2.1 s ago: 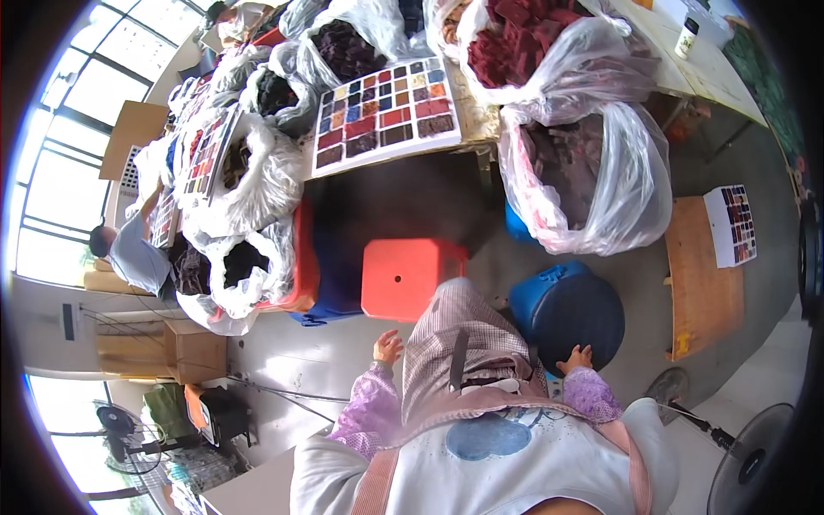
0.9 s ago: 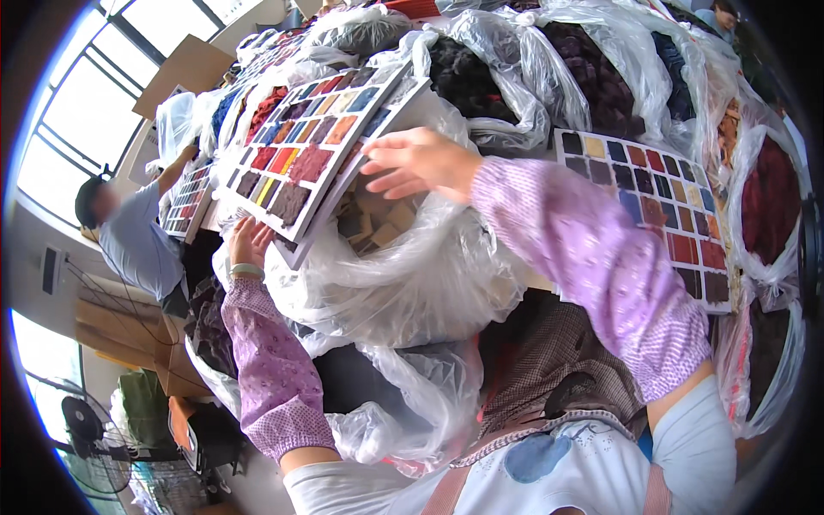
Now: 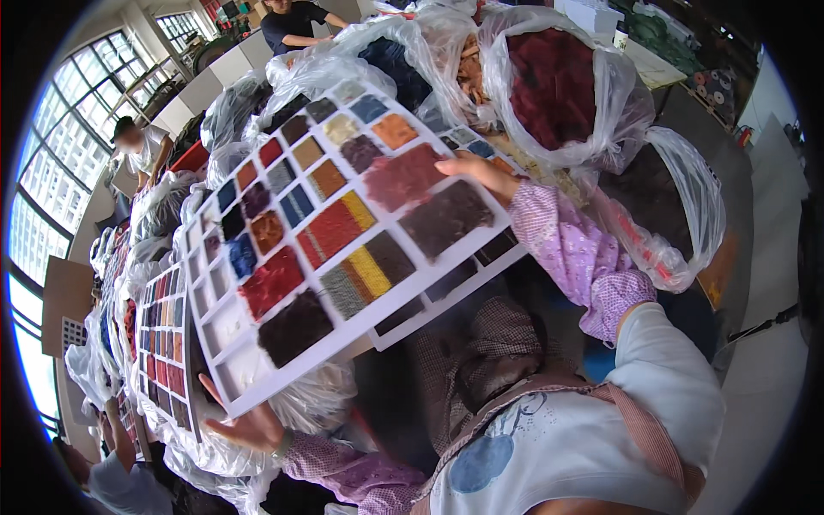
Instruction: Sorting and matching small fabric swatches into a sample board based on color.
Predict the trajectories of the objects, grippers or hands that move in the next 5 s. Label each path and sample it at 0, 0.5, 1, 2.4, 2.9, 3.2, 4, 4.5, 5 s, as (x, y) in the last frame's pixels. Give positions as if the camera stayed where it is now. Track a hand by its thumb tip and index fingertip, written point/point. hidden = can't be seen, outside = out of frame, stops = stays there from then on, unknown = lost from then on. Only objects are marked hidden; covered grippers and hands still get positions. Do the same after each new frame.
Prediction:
white swatch sample board with yellow-striped samples: (328, 232) (441, 211) (423, 215) stops
dark brown rectangular swatch: hidden hidden hidden (402, 291) (389, 308) (383, 310) (371, 315) (362, 318) (388, 303)
dark brown rectangular swatch: hidden hidden hidden (358, 273) (359, 277) (336, 250) hidden hidden hidden
left hand: (207, 422)/(204, 376) (355, 326)/(330, 307) (596, 195)/(611, 183) (337, 280)/(345, 273) (349, 284)/(348, 267) (323, 257)/(317, 241) (590, 134)/(603, 114) (580, 112)/(582, 103) (357, 242)/(358, 229)
right hand: (438, 166)/(424, 165) (531, 183)/(529, 173) (661, 219)/(662, 204) (413, 292)/(411, 268) (405, 312)/(398, 287) (401, 319)/(390, 300) (431, 249)/(425, 232) (385, 311)/(371, 293) (388, 221)/(380, 221)

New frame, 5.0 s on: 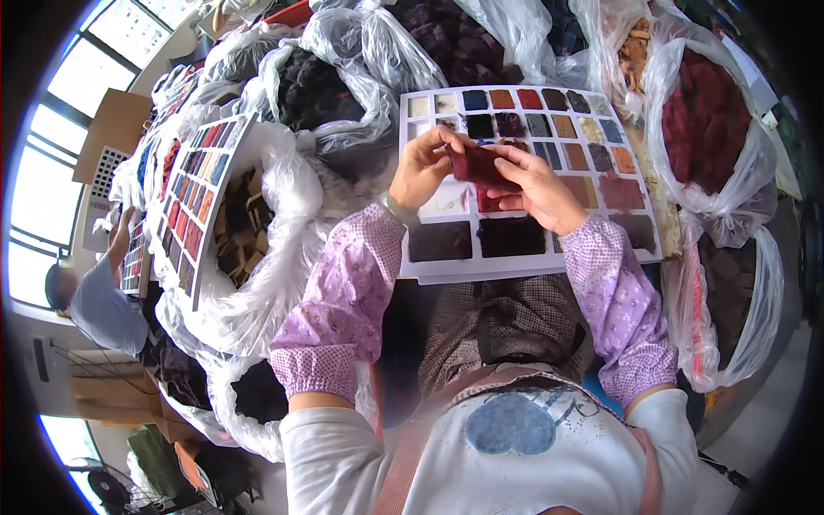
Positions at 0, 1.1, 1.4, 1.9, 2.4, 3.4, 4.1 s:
maroon rectangular swatch: (482, 166) (454, 202) stops
small navy swatch: hidden hidden hidden hidden (517, 27) (431, 164) (464, 171)
small orange swatch: hidden hidden hidden hidden (635, 75) (476, 153) (482, 128)
left hand: (453, 165)/(462, 152) (450, 228)/(441, 184) (450, 200)/(460, 167) (572, 55)/(572, 42) (520, 35)/(527, 19) (415, 166)/(425, 158) (450, 189)/(458, 166)
right hand: (499, 159)/(486, 153) (465, 211)/(461, 202) (578, 98)/(574, 94) (618, 86)/(619, 76) (633, 86)/(633, 67) (491, 148)/(488, 145) (503, 127)/(498, 118)

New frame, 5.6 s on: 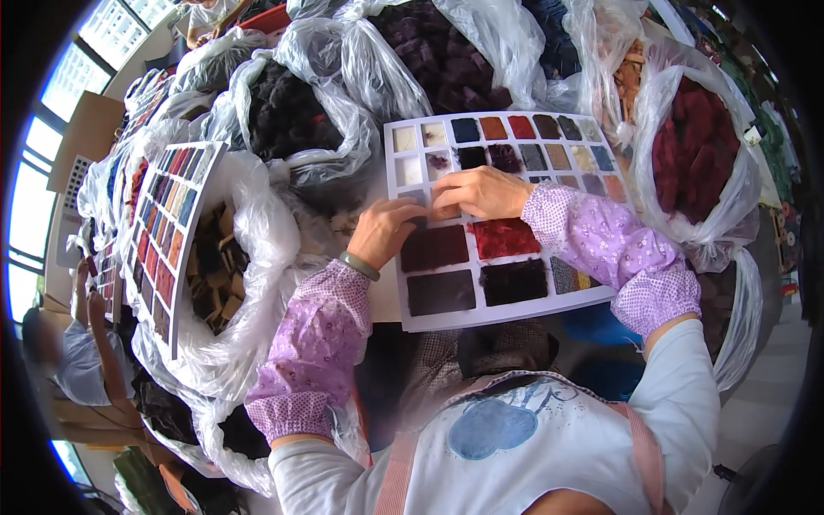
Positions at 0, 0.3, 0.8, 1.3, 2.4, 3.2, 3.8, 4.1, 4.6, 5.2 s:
small charcoal swatch: hidden hidden hidden hidden (319, 104) (372, 142) (410, 172) (407, 172) hidden hidden
small dark purple swatch: hidden hidden hidden hidden (492, 73) (521, 78) (531, 84) (540, 83) (521, 85) (535, 76)
left hand: (408, 227)/(419, 211) (410, 223)/(413, 214) (410, 224)/(418, 212) (442, 212)/(428, 171) (319, 111)/(310, 90) (426, 165)/(425, 151) (349, 188)/(352, 162) (413, 181)/(413, 164) (449, 176)/(415, 142) (486, 93)/(477, 65)
right hand: (461, 209)/(444, 206) (452, 224)/(435, 211) (452, 212)/(435, 191) (451, 198)/(448, 195) (487, 79)/(494, 66) (529, 77)/(527, 64) (534, 85)/(525, 76) (550, 79)/(536, 69) (517, 87)/(509, 77) (526, 84)/(522, 71)

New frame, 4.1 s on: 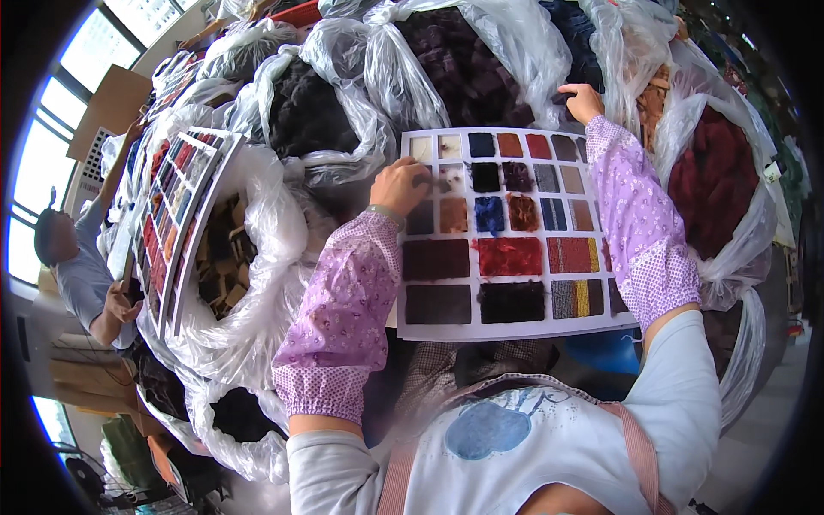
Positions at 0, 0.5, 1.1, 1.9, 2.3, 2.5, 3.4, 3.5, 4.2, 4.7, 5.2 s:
small dark purple swatch: (564, 103) (544, 104) (558, 97) (455, 179) stops
small tan swatch: hidden hidden hidden hidden hidden hidden (470, 108) (471, 122) (440, 148) (454, 152) (454, 152)
small black swatch: hidden hidden hidden hidden hidden hidden hidden hidden (182, 426) (438, 143) (424, 151)
left hand: (427, 191)/(429, 174) (464, 189)/(434, 153) (509, 109)/(502, 80) (411, 185)/(410, 178) (424, 187)/(420, 181) (335, 254)/(333, 250) (261, 388)/(259, 385) (260, 390)/(256, 388) (196, 420)/(186, 418) (423, 154)/(433, 137) (409, 163)/(401, 152)
right hand: (575, 100)/(562, 88) (540, 106)/(533, 95) (548, 104)/(546, 90) (453, 167)/(457, 157) (462, 177)/(461, 166) (402, 159)/(404, 155) (472, 106)/(467, 97) (479, 124)/(472, 105) (451, 144)/(450, 138) (432, 127)/(432, 129) (426, 140)/(428, 135)

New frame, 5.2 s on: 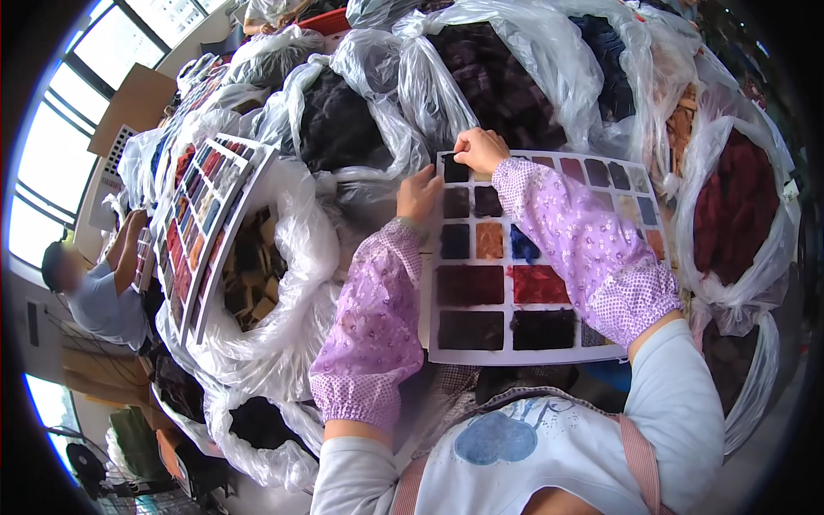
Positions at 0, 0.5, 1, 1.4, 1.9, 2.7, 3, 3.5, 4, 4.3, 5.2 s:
white swatch sample board with green-backed slots: (203, 216) (203, 216) (197, 222) (211, 210) (504, 216) (559, 240) stops
dark brown rectangular swatch: hidden hidden hidden hidden hidden hidden (740, 355) (755, 370) (756, 382) (734, 318) (454, 337)
maroon rectangular swatch: hidden hidden hidden hidden hidden hidden hidden hidden hidden (640, 166) (455, 267)
left hand: (441, 180)/(432, 168) (440, 185)/(427, 154) (174, 318)/(165, 316) (216, 304)/(181, 285) (314, 315)/(294, 294) (703, 251)/(707, 236) (699, 233)/(699, 219) (725, 227)/(725, 216) (742, 180)/(744, 168) (613, 147)/(625, 119) (436, 274)/(434, 243)
right hand: (457, 158)/(460, 152) (446, 150)/(448, 149) (208, 252)/(216, 254) (234, 196)/(241, 195) (646, 236)/(630, 229) (715, 355)/(724, 343) (737, 358)/(748, 355) (750, 366)/(762, 361) (758, 380)/(771, 372) (735, 323)/(746, 299) (474, 340)/(490, 297)

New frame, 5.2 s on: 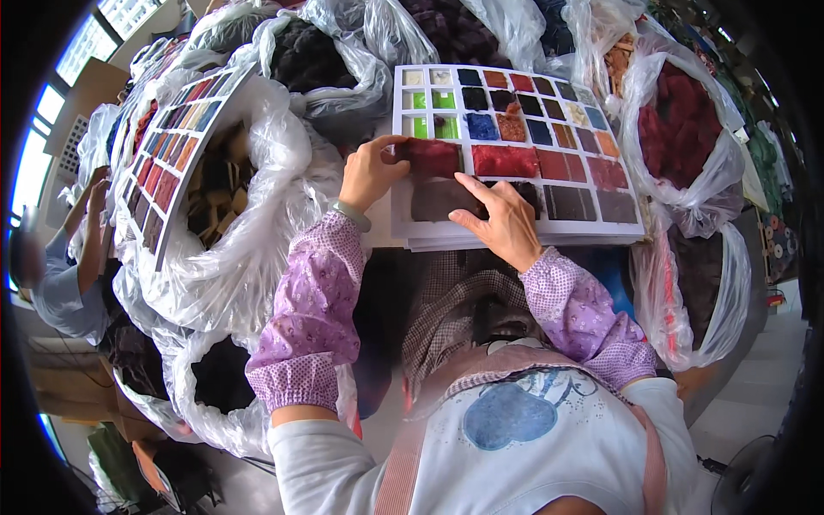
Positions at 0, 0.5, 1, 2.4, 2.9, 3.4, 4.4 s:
maroon rectangular swatch: (429, 157) (447, 151) (450, 158) hidden (437, 156) stops
small navy swatch: hidden hidden hidden hidden (430, 91) (422, 121) (417, 132)
small orange swatch: hidden hidden hidden (624, 55) (569, 69) (458, 114) (448, 131)
left hand: (411, 164)/(407, 139) (436, 168)/(445, 141) (444, 183)/(453, 148) (558, 48)/(557, 36) (426, 96)/(425, 86) (401, 119)/(409, 111) (408, 124)/(418, 113)
right hand: (457, 216)/(467, 173) (455, 215)/(452, 187) (452, 248)/(450, 206) (620, 60)/(624, 55) (583, 69)/(577, 58) (457, 104)/(453, 100) (454, 102)/(448, 102)

